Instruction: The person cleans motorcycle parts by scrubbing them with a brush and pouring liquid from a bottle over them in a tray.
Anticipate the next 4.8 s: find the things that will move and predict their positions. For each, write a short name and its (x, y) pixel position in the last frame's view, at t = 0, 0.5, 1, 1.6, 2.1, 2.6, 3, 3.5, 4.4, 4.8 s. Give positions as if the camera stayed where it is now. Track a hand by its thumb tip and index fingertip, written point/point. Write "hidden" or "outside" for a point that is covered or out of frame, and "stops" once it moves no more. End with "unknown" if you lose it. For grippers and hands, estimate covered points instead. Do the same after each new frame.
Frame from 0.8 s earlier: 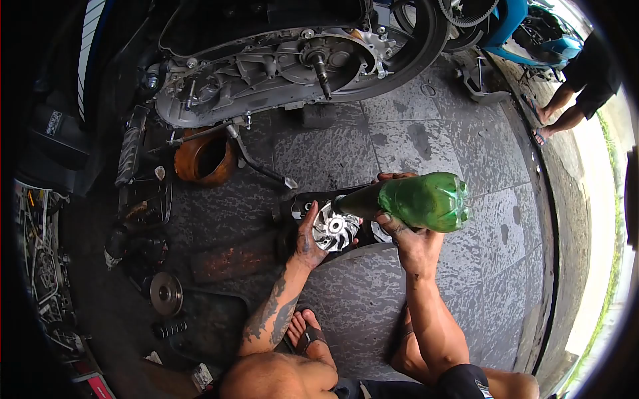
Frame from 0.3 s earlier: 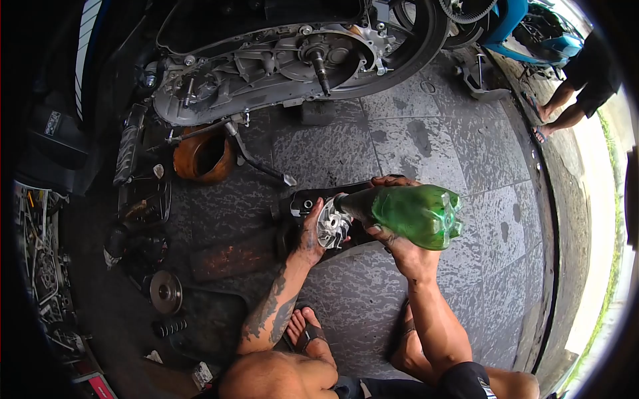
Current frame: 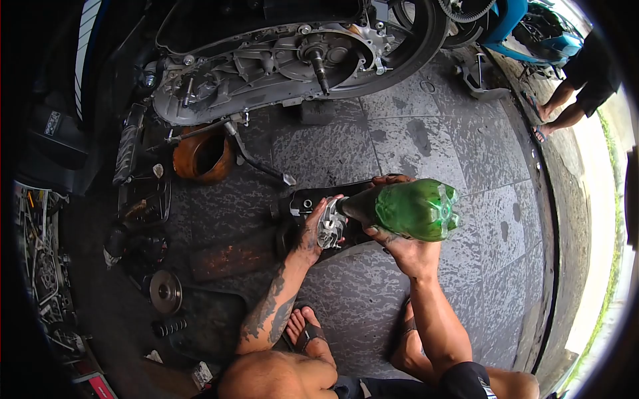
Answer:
green plastic bottle: (405, 208) (414, 204) (412, 206) (418, 212) (418, 221) (408, 223) (407, 212) (406, 223) (402, 232) (404, 232)
silver finned pulley plate: (332, 222) (331, 223) (329, 221) (325, 220) (321, 216) (324, 214) (324, 215) (327, 213) (323, 216) (319, 219)
left hand: (322, 200)/(343, 197) (329, 204)/(344, 200) (325, 204)/(342, 198) (305, 204)/(336, 192) (290, 198)/(326, 184) (299, 195)/(327, 184) (300, 195)/(328, 186) (311, 195)/(332, 183) (312, 197)/(321, 189) (300, 193)/(324, 197)
right hand: (363, 231)/(389, 184) (377, 220)/(399, 182) (379, 219)/(400, 187) (381, 226)/(402, 190) (380, 240)/(405, 199) (364, 250)/(390, 200) (382, 222)/(401, 196) (369, 240)/(392, 198) (368, 253)/(390, 214) (367, 251)/(393, 206)

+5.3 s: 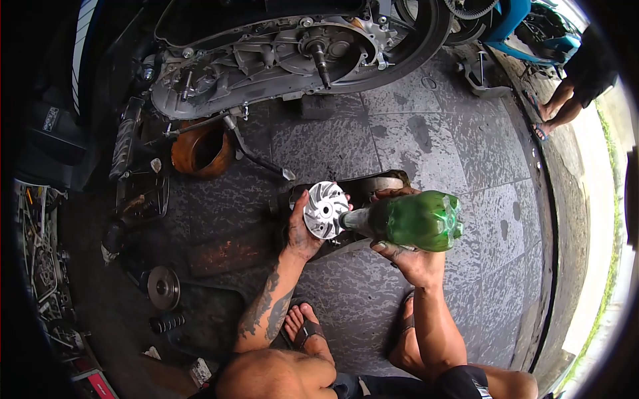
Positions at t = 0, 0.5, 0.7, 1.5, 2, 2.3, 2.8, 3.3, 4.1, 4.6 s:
green plastic bottle: (409, 220) (416, 223) (415, 224) (415, 226) (411, 230) (417, 235) (432, 233) (438, 228) (435, 218) (431, 207)
silver finned pulley plate: (326, 210) (327, 210) (328, 211) (326, 209) (325, 208) (326, 208) (329, 216) (338, 213) (343, 217) (346, 218)
right hand: (370, 251)/(395, 192) (381, 241)/(406, 196) (378, 244)/(406, 194) (379, 241)/(406, 197) (369, 251)/(399, 199) (370, 260)/(406, 198) (386, 257)/(414, 197) (393, 257)/(427, 190) (396, 235)/(427, 186) (393, 224)/(420, 181)

